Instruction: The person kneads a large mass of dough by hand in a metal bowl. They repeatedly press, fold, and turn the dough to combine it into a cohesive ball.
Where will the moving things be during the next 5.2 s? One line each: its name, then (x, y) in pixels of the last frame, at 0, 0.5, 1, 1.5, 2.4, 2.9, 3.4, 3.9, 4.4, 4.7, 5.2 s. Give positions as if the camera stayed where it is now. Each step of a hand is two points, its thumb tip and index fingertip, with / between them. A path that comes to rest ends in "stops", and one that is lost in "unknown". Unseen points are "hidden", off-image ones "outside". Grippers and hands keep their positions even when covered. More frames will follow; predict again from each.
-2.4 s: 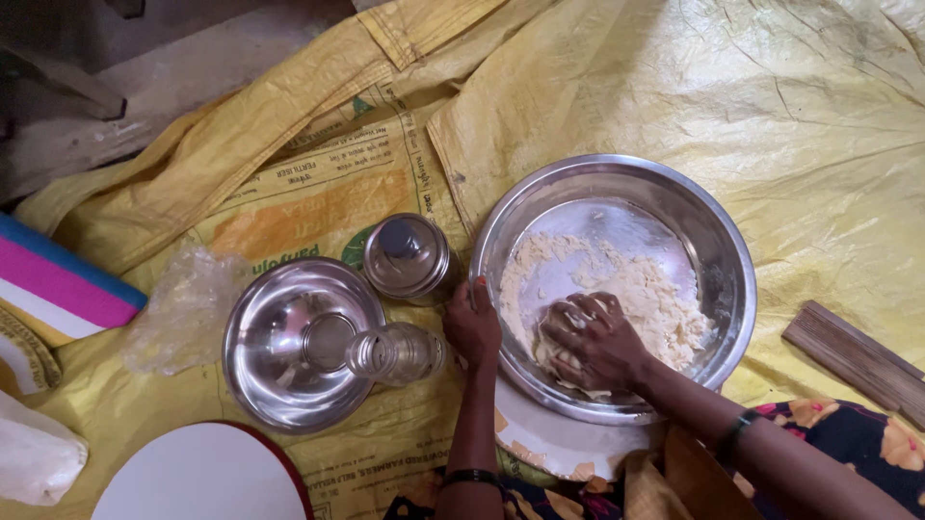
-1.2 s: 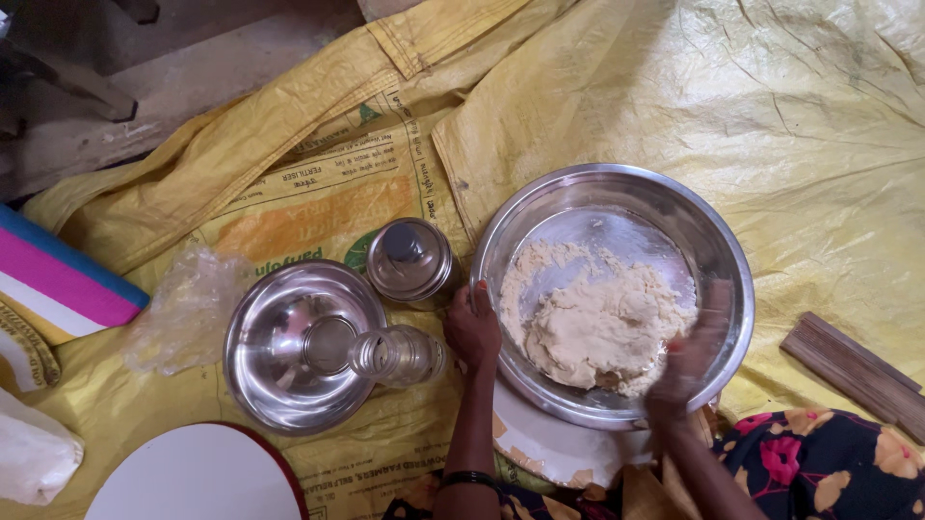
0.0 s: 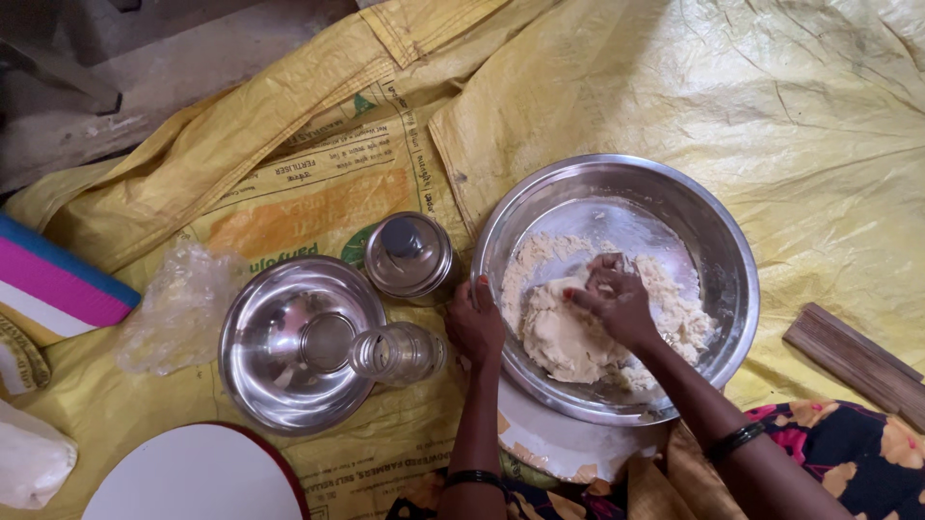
pale lump of dough: (575, 332) (568, 325) (568, 310) (593, 336) (584, 312) (572, 260) (569, 299) (635, 320) (610, 339) (599, 331) (591, 317)
right hand: (565, 290)/(579, 285) (522, 328)/(517, 283) (531, 287)/(527, 262) (604, 302)/(604, 305) (569, 297)/(573, 275) (528, 233)/(543, 210) (516, 334)/(510, 301) (608, 349)/(620, 338) (571, 339)/(593, 279) (555, 327)/(560, 284) (546, 291)/(561, 269)

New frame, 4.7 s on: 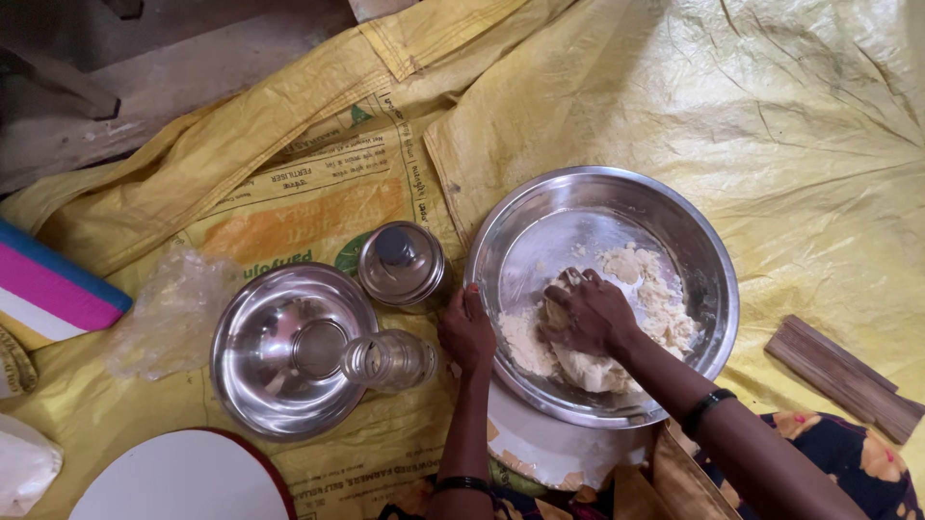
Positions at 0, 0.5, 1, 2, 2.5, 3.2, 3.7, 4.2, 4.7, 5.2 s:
pale lump of dough: (585, 338) (577, 323) (577, 320) (605, 357) (577, 354) (530, 306) (529, 334) (575, 350) (559, 328) (549, 314)
right hand: (542, 334)/(547, 291) (533, 298)/(548, 276) (532, 288)/(547, 265) (609, 368)/(615, 315) (567, 378)/(543, 343) (500, 328)/(496, 296) (494, 343)/(483, 310) (569, 386)/(551, 346) (517, 352)/(510, 316) (498, 304)/(504, 283)

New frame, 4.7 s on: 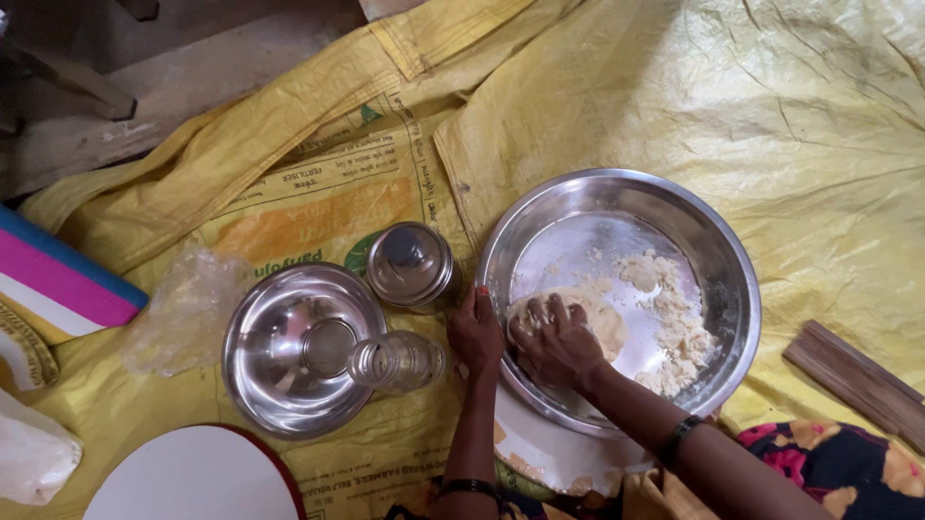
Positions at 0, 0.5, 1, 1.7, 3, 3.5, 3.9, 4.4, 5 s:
pale lump of dough: (567, 329) (556, 316) (586, 320) (561, 339) (556, 336) (560, 311) (612, 345) (572, 355) (568, 354)
right hand: (524, 353)/(516, 317) (505, 304)/(511, 283) (605, 309)/(596, 302) (542, 367)/(515, 327) (527, 354)/(505, 319) (557, 277)/(551, 261) (629, 337)/(639, 286) (538, 358)/(527, 316) (577, 298)/(556, 306)

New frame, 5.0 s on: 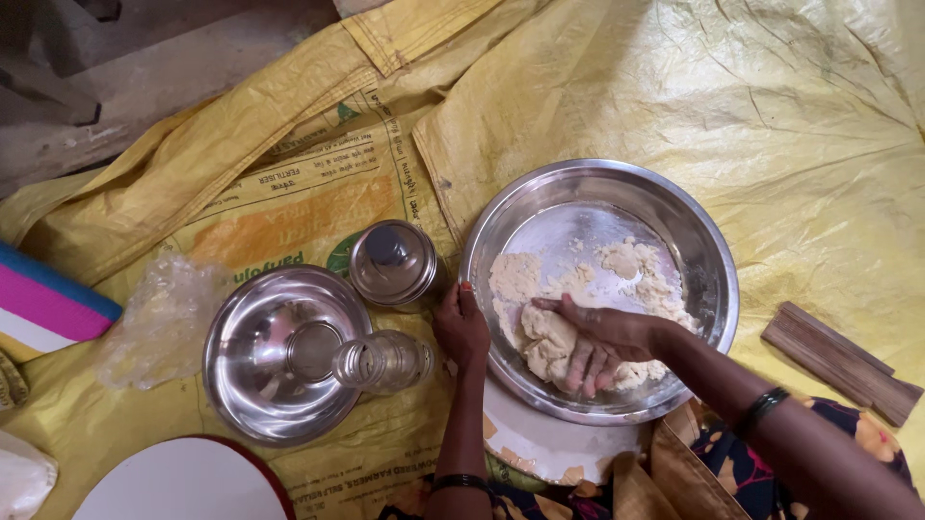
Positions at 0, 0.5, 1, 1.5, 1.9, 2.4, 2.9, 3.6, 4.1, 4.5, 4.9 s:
pale lump of dough: (558, 347) (560, 340) (561, 336) (563, 331) (565, 332) (565, 327) (571, 326) (573, 332) (573, 332) (568, 341) (558, 347)
right hand: (566, 290)/(545, 300) (555, 281)/(544, 310) (543, 298)/(538, 292) (607, 276)/(592, 352) (598, 269)/(597, 338) (591, 303)/(591, 335) (617, 287)/(595, 274) (626, 272)/(623, 242) (576, 266)/(565, 238) (558, 325)/(560, 300) (524, 378)/(510, 326)

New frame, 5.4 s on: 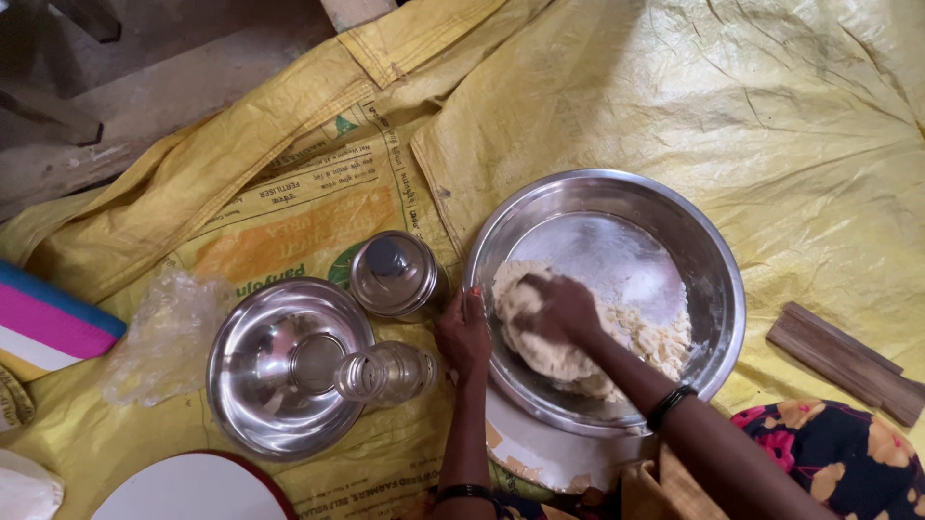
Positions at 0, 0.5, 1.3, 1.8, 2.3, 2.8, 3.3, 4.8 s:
pale lump of dough: (556, 329) (626, 321) (591, 362) (568, 329) (589, 383) (585, 357) (577, 336) (571, 344)
right hand: (520, 320)/(516, 286) (644, 296)/(636, 285) (554, 361)/(548, 327) (524, 314)/(545, 306) (590, 381)/(566, 350) (529, 386)/(520, 353) (522, 323)/(520, 300) (513, 347)/(510, 313)

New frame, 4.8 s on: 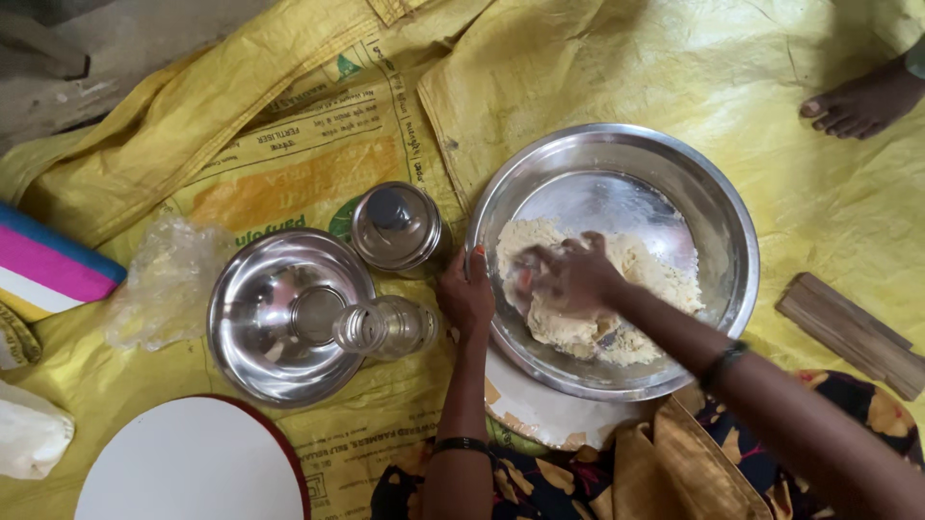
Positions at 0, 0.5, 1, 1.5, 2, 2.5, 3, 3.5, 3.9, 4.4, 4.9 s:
pale lump of dough: (575, 300) (573, 302) (575, 298) (583, 299) (590, 293) (597, 295) (590, 295) (588, 300) (587, 303) (569, 312) (556, 279)
right hand: (515, 302)/(513, 267) (571, 220)/(566, 252) (580, 230)/(561, 243) (583, 250)/(578, 321) (560, 311)/(574, 323) (557, 339)/(553, 308) (559, 246)/(542, 270) (579, 279)/(567, 268) (612, 250)/(605, 227) (531, 356)/(521, 297) (515, 262)/(527, 244)

